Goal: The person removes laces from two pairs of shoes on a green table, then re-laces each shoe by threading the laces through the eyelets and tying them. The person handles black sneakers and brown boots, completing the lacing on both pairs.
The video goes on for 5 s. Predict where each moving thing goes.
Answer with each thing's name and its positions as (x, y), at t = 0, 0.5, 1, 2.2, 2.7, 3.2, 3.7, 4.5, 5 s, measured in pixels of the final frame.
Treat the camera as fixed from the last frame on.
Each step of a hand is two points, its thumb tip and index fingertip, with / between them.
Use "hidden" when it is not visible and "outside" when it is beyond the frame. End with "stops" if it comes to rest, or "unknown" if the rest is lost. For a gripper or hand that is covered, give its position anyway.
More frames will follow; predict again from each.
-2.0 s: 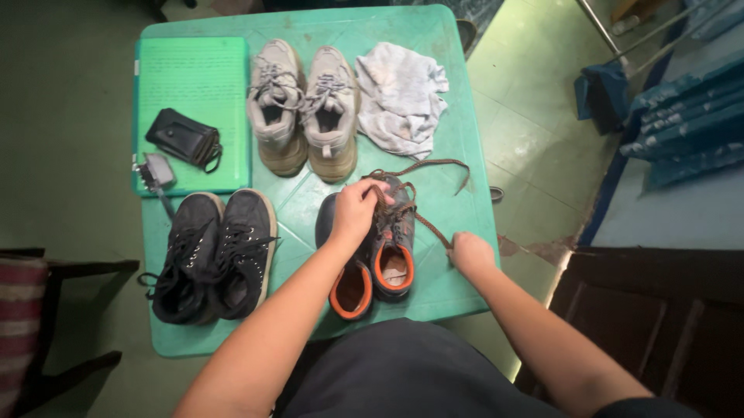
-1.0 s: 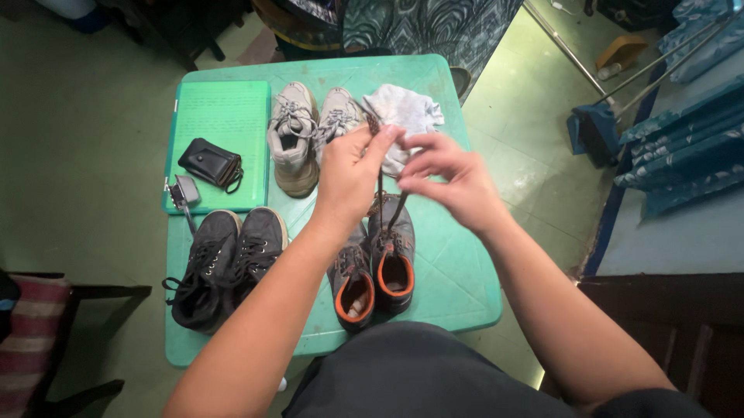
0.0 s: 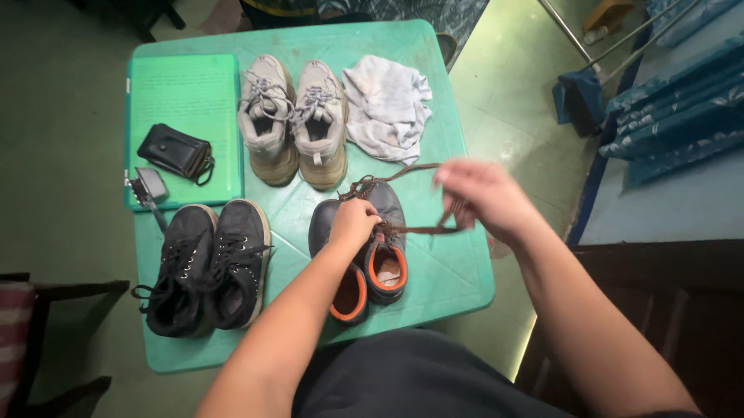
brown patterned shoelace: (421, 230) (400, 237) (393, 237) (399, 237) (399, 234) (398, 198) (403, 175) (402, 188) (400, 201)
left hand: (378, 219)/(376, 216) (376, 218)/(374, 219) (375, 219)/(372, 217) (377, 227)/(373, 218) (378, 229)/(374, 217) (393, 223)/(396, 217) (406, 203)/(407, 201) (407, 179)/(408, 175) (400, 196)/(407, 203)
right hand: (441, 179)/(436, 196) (391, 223)/(387, 217) (382, 223)/(387, 220) (408, 230)/(409, 219) (405, 243)/(409, 245) (415, 171)/(416, 193) (428, 128)/(423, 157) (450, 116)/(427, 133) (429, 114)/(415, 133)

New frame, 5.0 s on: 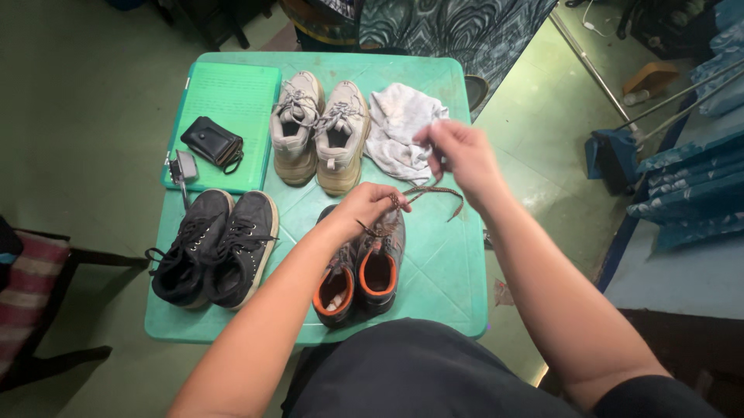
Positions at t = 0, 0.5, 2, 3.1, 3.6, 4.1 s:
brown patterned shoelace: (398, 204) (393, 215) (400, 237) (411, 205) (391, 243) (375, 252)
left hand: (399, 202)/(406, 210) (386, 194)/(400, 198) (377, 224)/(370, 215) (402, 255)/(390, 255) (382, 231)/(373, 229) (374, 229)/(370, 230)
right hand: (432, 129)/(418, 144) (394, 214)/(390, 226) (416, 206)/(415, 198) (430, 135)/(435, 128) (394, 224)/(393, 217) (379, 240)/(385, 236)

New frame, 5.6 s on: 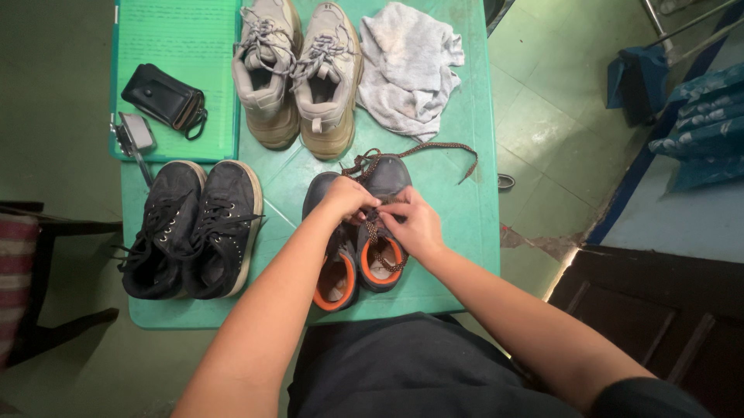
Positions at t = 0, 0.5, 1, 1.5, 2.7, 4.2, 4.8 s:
brown patterned shoelace: (377, 229) (380, 223) (379, 223) (393, 227) (401, 214) (392, 218) (392, 221)
left hand: (379, 201)/(372, 204) (378, 196)/(376, 195) (378, 196)/(375, 194) (374, 201)/(371, 197) (385, 218)/(371, 214) (375, 215)/(366, 211) (368, 213)/(362, 211)
right hand: (384, 216)/(383, 209) (395, 215)/(402, 205) (392, 214)/(398, 207) (400, 212)/(405, 213) (397, 176)/(395, 174) (384, 203)/(388, 198) (369, 198)/(375, 185)

